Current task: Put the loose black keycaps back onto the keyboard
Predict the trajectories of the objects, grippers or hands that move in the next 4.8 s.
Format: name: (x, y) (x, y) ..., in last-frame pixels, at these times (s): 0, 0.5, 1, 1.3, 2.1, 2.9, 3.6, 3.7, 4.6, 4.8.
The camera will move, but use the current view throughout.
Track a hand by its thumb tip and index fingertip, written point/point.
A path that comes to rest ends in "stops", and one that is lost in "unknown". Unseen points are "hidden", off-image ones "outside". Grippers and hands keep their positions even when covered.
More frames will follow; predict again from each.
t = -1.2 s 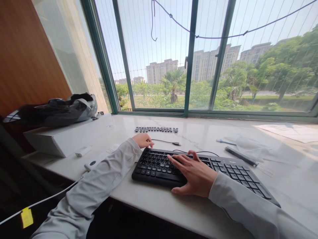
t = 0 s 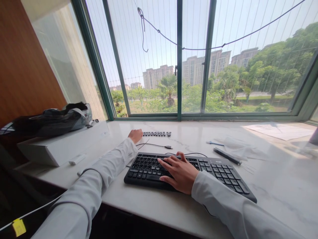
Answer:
black keycap: hidden (142, 140) (141, 147) (139, 148) (148, 161) (145, 166) (150, 167) stops
left hand: (143, 135)/(141, 138) (145, 142)/(143, 142) (143, 152)/(141, 149) (140, 153)/(140, 152) (147, 166)/(153, 157) (145, 169)/(148, 167) (149, 169)/(151, 165) (148, 169)/(150, 167) (147, 168)/(151, 165) (146, 169)/(150, 164)
right hand: (160, 178)/(158, 160) (161, 177)/(157, 161) (161, 177)/(157, 163) (161, 177)/(157, 163) (158, 179)/(153, 166) (156, 170)/(154, 166) stops

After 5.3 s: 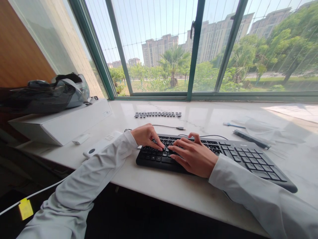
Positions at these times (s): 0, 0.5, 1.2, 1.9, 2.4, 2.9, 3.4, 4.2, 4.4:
black keycap: hidden hidden hidden hidden hidden hidden hidden (152, 115) (158, 126)
left hand: (161, 151)/(164, 147) (163, 151)/(164, 146) (165, 148)/(163, 147) (165, 150)/(159, 142) (165, 150)/(160, 142) (141, 117)/(140, 115) (144, 117)/(146, 116) (153, 118)/(154, 116) (159, 129)/(162, 127)
right hand: (172, 156)/(169, 151) (172, 157)/(165, 150) (171, 157)/(166, 151) (168, 157)/(166, 154) (168, 157)/(166, 154) (166, 160)/(162, 151) stops

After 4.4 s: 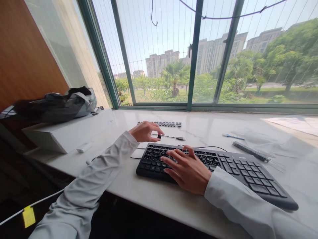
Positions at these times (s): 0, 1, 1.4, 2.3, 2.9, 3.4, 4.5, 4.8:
black keycap: (159, 136) (159, 159) (160, 159) (159, 160) (159, 161) hidden hidden hidden
left hand: (160, 139)/(163, 137) (159, 160)/(161, 156) (159, 161)/(161, 157) (160, 161)/(158, 152) (159, 162)/(157, 153) (141, 128)/(139, 126) (146, 125)/(144, 124) (151, 128)/(151, 128)

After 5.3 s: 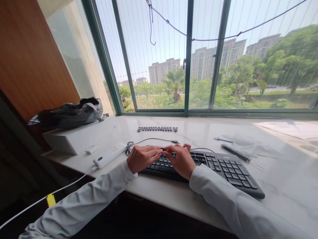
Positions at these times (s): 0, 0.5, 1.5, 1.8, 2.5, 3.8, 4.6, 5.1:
black keycap: (162, 152) (150, 154) (150, 157) (150, 157) (150, 158) hidden hidden hidden
black keycap: hidden hidden hidden hidden (137, 131) (137, 131) (141, 137) (144, 142)
left hand: (161, 154)/(163, 152) (151, 157)/(152, 152) (149, 158)/(151, 156) (149, 158)/(151, 156) (150, 158)/(151, 156) (139, 139)/(137, 138) (141, 132)/(135, 129) (145, 144)/(145, 140)
right hand: (163, 152)/(162, 151) (164, 156)/(160, 155) (157, 156)/(155, 157) (157, 158)/(156, 157) (153, 164)/(150, 157) (148, 166)/(149, 159) (153, 163)/(156, 161) (153, 163)/(156, 162)

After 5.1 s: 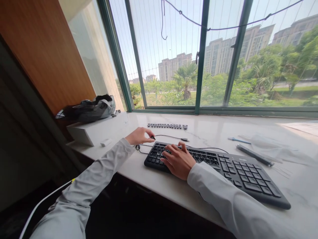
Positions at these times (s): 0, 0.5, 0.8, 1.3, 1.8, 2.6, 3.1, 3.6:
black keycap: (154, 138) (153, 147) (152, 148) (151, 151) stops
left hand: (155, 140)/(155, 137) (153, 148)/(155, 147) (152, 149)/(155, 147) (152, 149)/(154, 149) (152, 151)/(155, 150) (152, 153)/(154, 151) (149, 154)/(155, 152) (150, 151)/(154, 151)
right hand: (162, 159)/(165, 158) (161, 161)/(162, 158) (159, 149)/(160, 150) (153, 148)/(156, 151) (154, 150)/(157, 153) (155, 151)/(157, 153) (154, 156)/(157, 157) (153, 152)/(158, 157)

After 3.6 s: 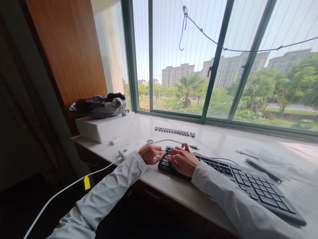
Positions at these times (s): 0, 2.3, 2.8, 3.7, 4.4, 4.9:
black keycap: hidden hidden (171, 136) (168, 147) (168, 153) (168, 152)
right hand: (169, 157)/(172, 162) (226, 151)/(230, 160) (195, 145)/(193, 144) (167, 146)/(169, 149) (170, 154)/(168, 153) (170, 154)/(167, 154)

